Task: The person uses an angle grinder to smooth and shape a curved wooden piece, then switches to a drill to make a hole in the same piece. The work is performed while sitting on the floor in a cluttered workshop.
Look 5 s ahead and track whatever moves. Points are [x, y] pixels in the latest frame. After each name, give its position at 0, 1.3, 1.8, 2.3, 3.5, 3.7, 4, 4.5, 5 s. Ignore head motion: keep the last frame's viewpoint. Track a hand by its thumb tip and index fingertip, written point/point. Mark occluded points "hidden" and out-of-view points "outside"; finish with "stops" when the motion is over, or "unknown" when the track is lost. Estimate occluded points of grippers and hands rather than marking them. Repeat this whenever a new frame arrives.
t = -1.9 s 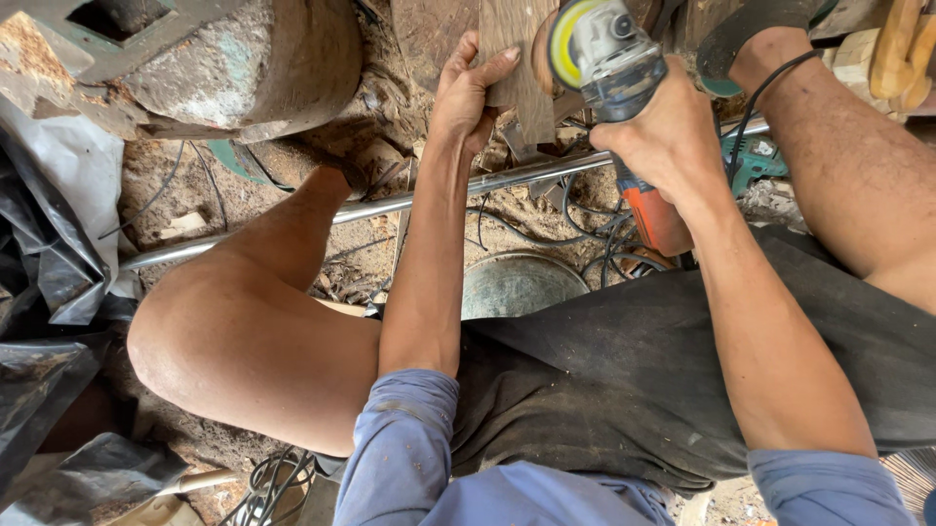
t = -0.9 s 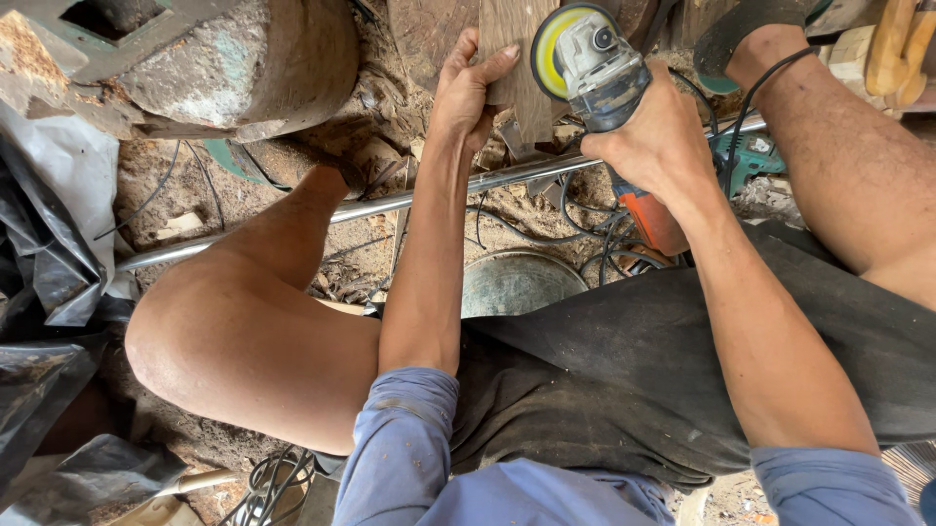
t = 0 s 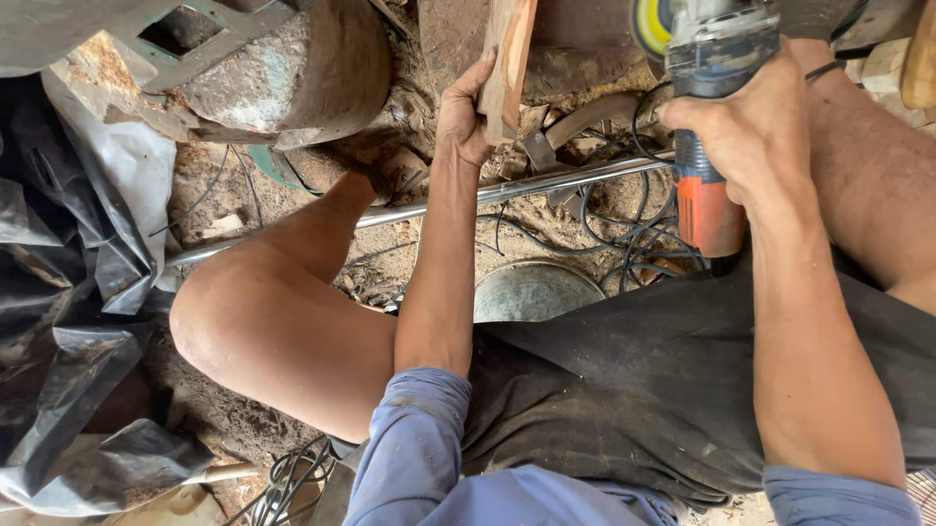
orange and grey angle grinder: [715, 91] [639, 104] [612, 122] [613, 120] [621, 119] [619, 120] [640, 117] [690, 93] [614, 123]
left hand: [486, 56]/[504, 52] [514, 69]/[504, 48] [516, 66]/[505, 43] [519, 67]/[508, 43] [525, 67]/[510, 45] [526, 67]/[511, 42] [520, 68]/[497, 39] [498, 64]/[507, 53] [519, 66]/[505, 40]
right hand: [664, 110]/[688, 70] [608, 144]/[657, 80] [591, 164]/[635, 103] [590, 162]/[633, 102] [593, 160]/[635, 107] [594, 161]/[636, 108] [608, 160]/[649, 96] [648, 126]/[694, 60] [595, 164]/[640, 109]

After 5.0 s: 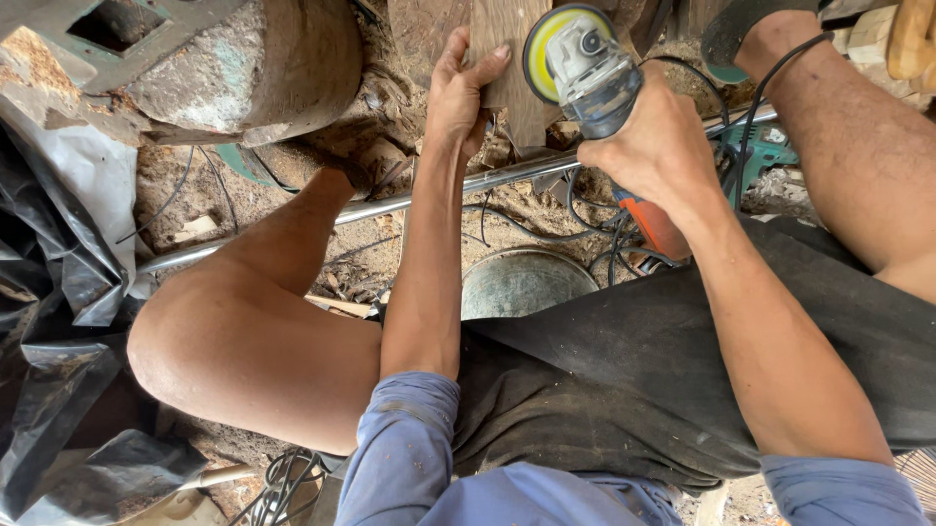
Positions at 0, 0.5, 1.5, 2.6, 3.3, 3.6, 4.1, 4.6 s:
orange and grey angle grinder: [607, 111] [612, 107] [621, 103] [624, 92] [790, 35] [898, 13] [929, 35] [739, 66]
curved wooden piece: [503, 41] [505, 42] [501, 23] [498, 26] [532, 1] [515, 9] [511, 9] [518, 131]
left hand: [506, 53]/[490, 25] [509, 54]/[492, 23] [499, 57]/[477, 42] [501, 55]/[479, 39] [568, 74]/[565, 45] [579, 27]/[566, 11] [605, 13]/outside [493, 36]/[496, 22]
right hand: [588, 155]/[634, 95] [590, 152]/[638, 94] [593, 141]/[629, 87] [591, 133]/[631, 67] [731, 43]/[758, 14] [862, 11]/outside [869, 42]/[877, 24] [679, 102]/[704, 64]

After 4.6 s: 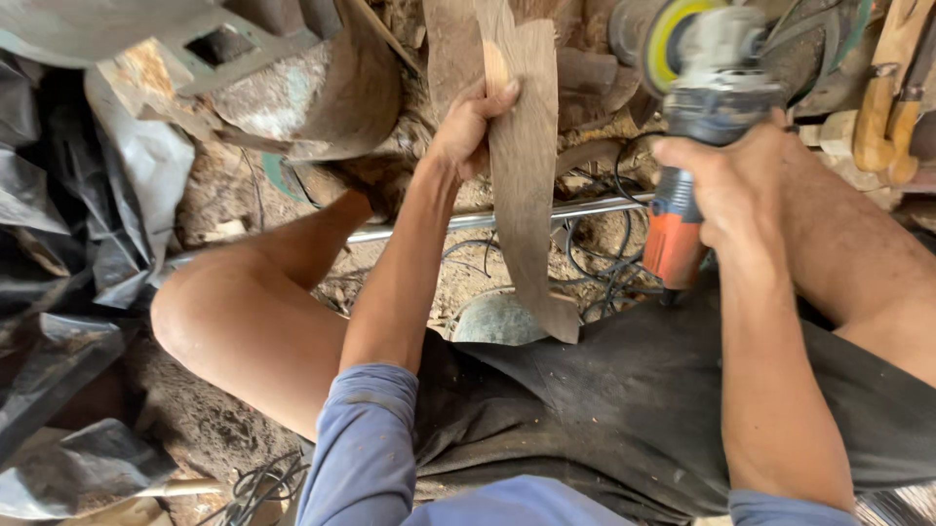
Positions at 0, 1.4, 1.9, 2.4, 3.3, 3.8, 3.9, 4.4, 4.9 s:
orange and grey angle grinder: [709, 123] [604, 138] [605, 138] [604, 138] [604, 138] [601, 137] [602, 139] [602, 139] [609, 136]
curved wooden piece: [524, 161] [537, 138] stops
right hand: [658, 145]/[682, 118] [576, 161]/[619, 121] stops

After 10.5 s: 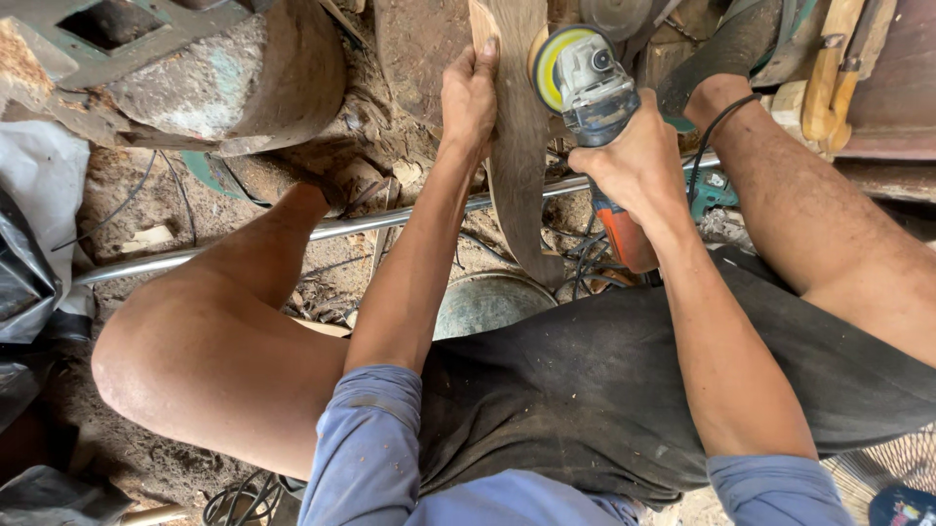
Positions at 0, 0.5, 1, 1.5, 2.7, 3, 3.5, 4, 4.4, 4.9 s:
orange and grey angle grinder: [604, 126] [604, 124] [604, 124] [604, 125] [627, 122] [617, 127] stops
right hand: [578, 155]/[623, 111] [576, 153]/[624, 112] [579, 155]/[624, 109] [580, 157]/[627, 112] [598, 152]/[641, 106] [590, 159]/[635, 111] stops

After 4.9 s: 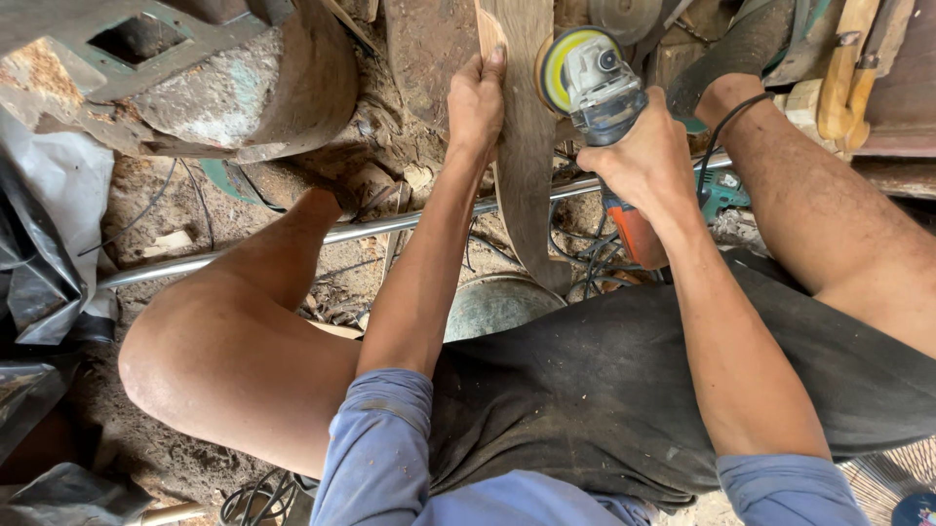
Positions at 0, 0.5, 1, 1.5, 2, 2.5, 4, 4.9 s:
orange and grey angle grinder: [611, 124] [607, 121] [606, 124] [609, 126] [632, 120] [607, 132] [631, 124] [606, 131]
left hand: [494, 45]/[493, 54] [495, 51]/[505, 57] [500, 50]/[509, 55] [501, 52]/[514, 61] [495, 52]/[510, 62] [496, 48]/[510, 63] [490, 47]/[502, 58] [490, 49]/[499, 56]
right hand: [587, 156]/[634, 112] [581, 152]/[630, 109] [580, 154]/[626, 110] [581, 157]/[628, 112] [601, 148]/[650, 97] [586, 166]/[636, 113] [605, 154]/[658, 105] [583, 166]/[632, 113]

